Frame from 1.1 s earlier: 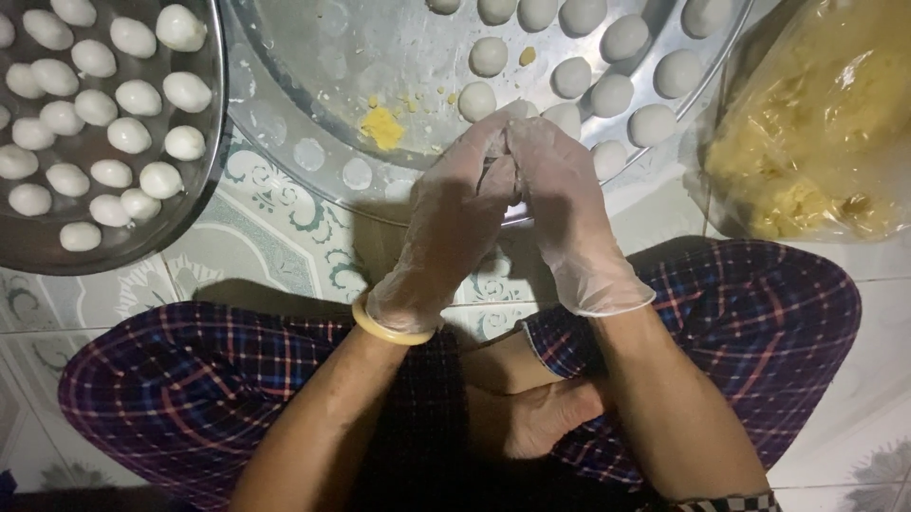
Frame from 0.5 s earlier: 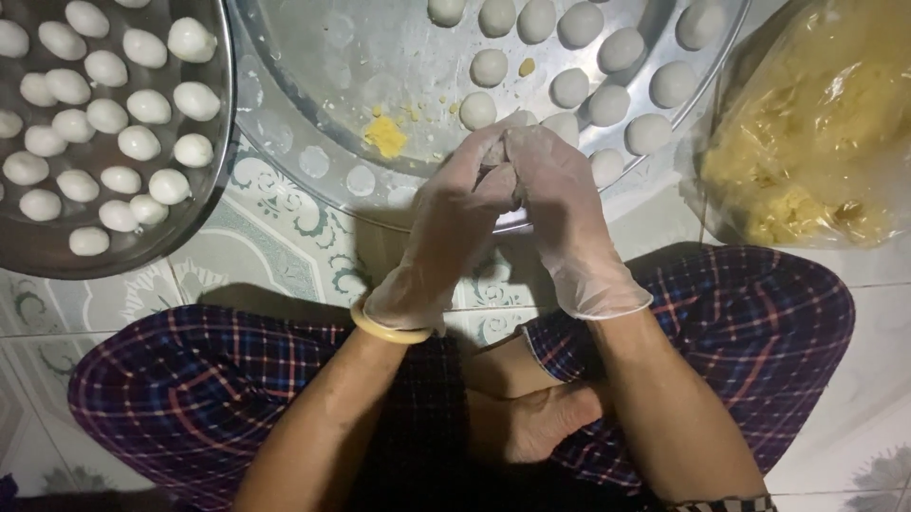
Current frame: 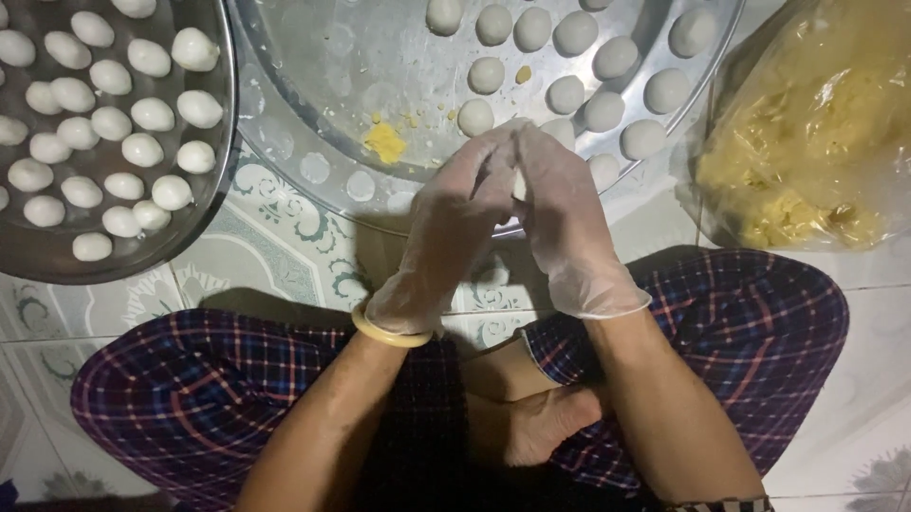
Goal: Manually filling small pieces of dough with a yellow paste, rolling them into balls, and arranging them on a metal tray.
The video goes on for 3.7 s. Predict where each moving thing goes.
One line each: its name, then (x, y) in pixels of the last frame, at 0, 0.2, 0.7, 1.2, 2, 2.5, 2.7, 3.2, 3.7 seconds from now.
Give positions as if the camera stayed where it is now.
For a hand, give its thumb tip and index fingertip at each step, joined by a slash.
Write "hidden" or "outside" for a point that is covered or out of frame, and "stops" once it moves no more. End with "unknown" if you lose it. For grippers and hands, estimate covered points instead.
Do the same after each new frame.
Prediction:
white dough ball: (518, 182) (522, 182) (532, 181) (538, 167) (552, 173) (511, 174) (535, 175) (520, 182) hidden
left hand: (524, 186)/(514, 130) (550, 188)/(533, 139) (505, 162)/(511, 127) (484, 142)/(491, 105) (471, 134)/(484, 106) (482, 148)/(495, 117) (491, 155)/(501, 124) (508, 159)/(516, 130) (502, 150)/(503, 150)
right hand: (526, 138)/(504, 165) (556, 116)/(512, 164) (543, 117)/(519, 156) (541, 113)/(509, 130) (574, 89)/(538, 153) (506, 133)/(481, 140) (539, 114)/(511, 182) (516, 131)/(496, 165) (512, 136)/(501, 164)

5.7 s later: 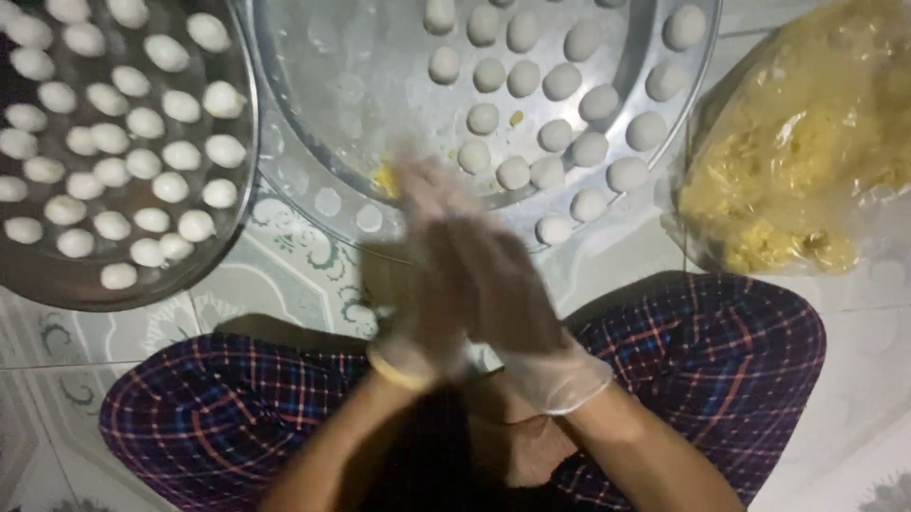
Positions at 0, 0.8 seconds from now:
left hand: (393, 208)/(402, 217) (396, 186)/(413, 221)
right hand: (455, 211)/(430, 175) (439, 247)/(431, 202)

